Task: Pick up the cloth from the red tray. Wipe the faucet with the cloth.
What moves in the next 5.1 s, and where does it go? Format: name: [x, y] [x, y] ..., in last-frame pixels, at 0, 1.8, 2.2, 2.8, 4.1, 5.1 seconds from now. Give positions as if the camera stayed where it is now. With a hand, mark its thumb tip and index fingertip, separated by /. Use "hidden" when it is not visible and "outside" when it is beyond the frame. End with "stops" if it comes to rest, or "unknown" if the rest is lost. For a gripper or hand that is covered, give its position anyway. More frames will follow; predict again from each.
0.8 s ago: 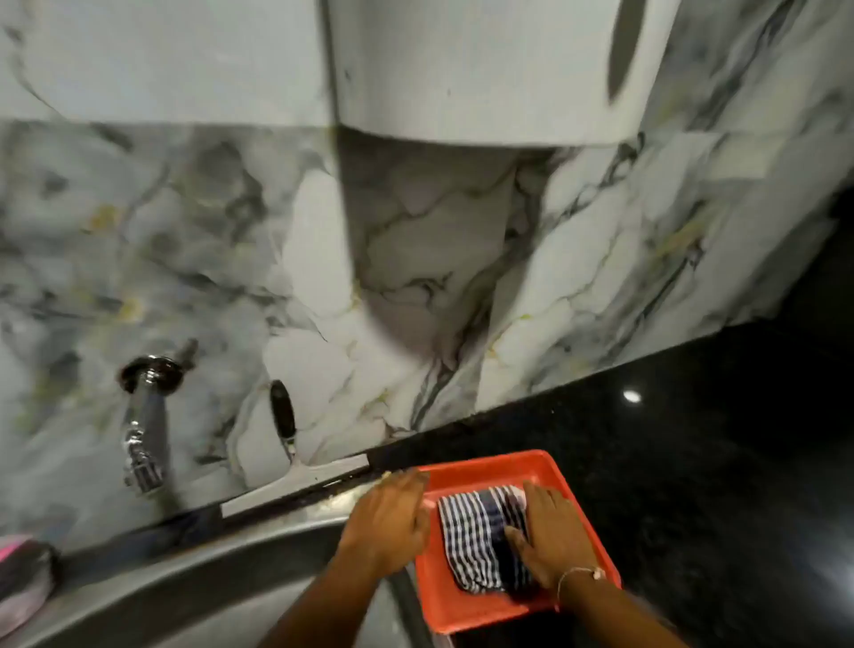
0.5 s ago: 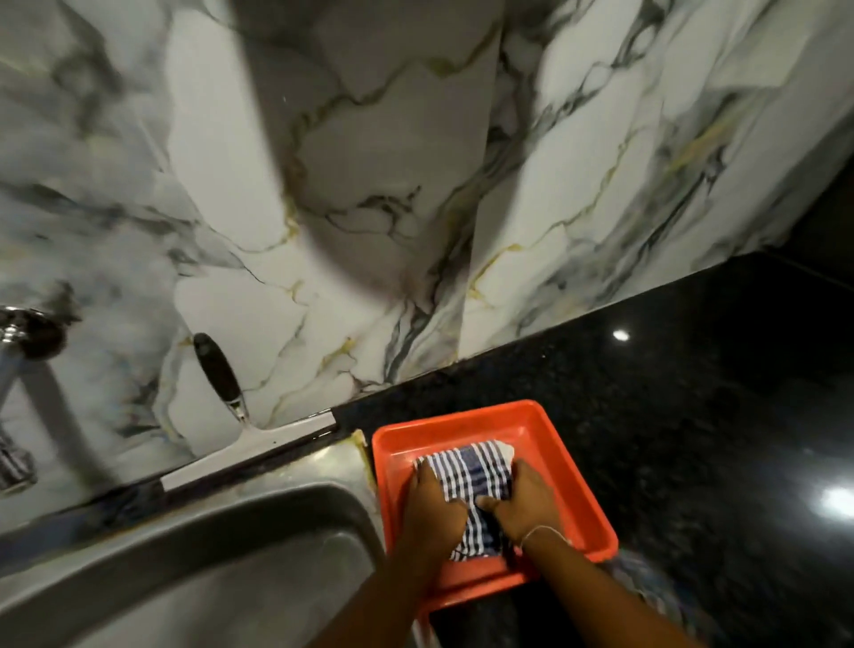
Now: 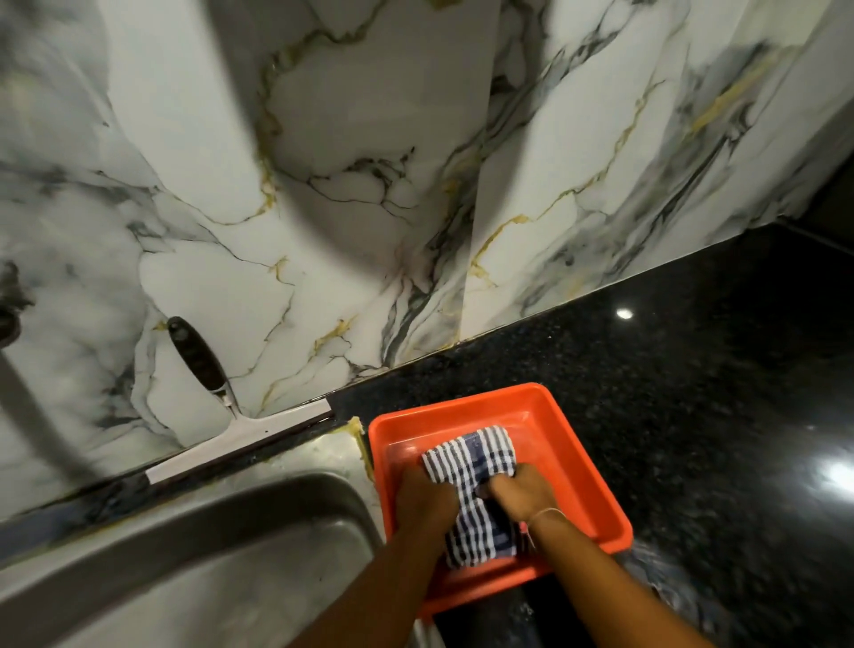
navy and white checked cloth: [474, 494] outside outside outside [0, 462] outside
left hand: [438, 484]/[430, 467] outside outside outside outside outside
right hand: [482, 491]/[485, 489] outside unknown

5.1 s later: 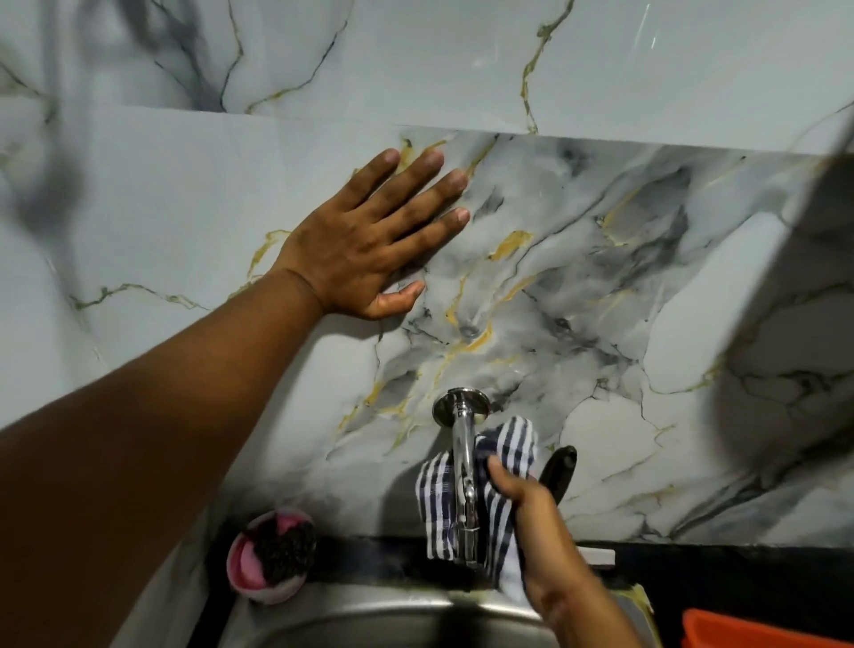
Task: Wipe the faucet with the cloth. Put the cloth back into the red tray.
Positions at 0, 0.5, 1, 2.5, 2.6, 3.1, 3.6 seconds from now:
navy and white checked cloth: [480, 497] [485, 458] [431, 427] [643, 636] outside outside outside
left hand: [427, 266]/[462, 191] [427, 265]/[460, 190] [425, 265]/[460, 189] [527, 385]/[518, 380] [556, 486]/[603, 546] outside outside
right hand: [482, 467]/[455, 460] [461, 434]/[445, 434] [427, 470]/[423, 417] [674, 586]/[637, 547] [732, 628]/[692, 598] outside outside

